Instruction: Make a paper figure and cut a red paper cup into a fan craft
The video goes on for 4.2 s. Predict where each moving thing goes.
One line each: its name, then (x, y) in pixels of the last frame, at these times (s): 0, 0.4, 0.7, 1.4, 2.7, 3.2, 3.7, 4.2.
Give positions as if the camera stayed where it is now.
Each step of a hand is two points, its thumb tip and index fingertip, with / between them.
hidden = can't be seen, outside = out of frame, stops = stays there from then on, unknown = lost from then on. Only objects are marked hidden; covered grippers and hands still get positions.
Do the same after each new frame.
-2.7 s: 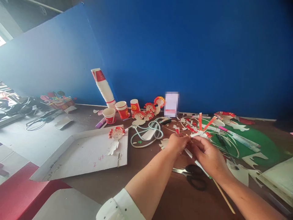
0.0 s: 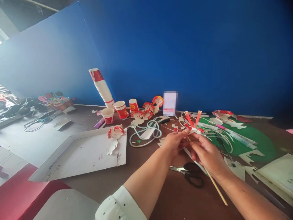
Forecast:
red and white paper figure on a wooden stick: (194, 130) (196, 130) (196, 130) (197, 131) (201, 131) (206, 130) (206, 132) (202, 130)
left hand: (189, 128)/(186, 135) (188, 130)/(188, 133) (190, 131)/(188, 134) (192, 130)/(189, 134) (195, 134)/(196, 139) (196, 132)/(198, 135) (200, 132)/(197, 134) (195, 132)/(193, 135)
right hand: (190, 141)/(186, 134) (191, 141)/(187, 134) (191, 140)/(188, 133) (191, 138)/(188, 134) (197, 133)/(197, 135) (197, 133)/(197, 138) (198, 135)/(197, 138) (193, 139)/(196, 136)

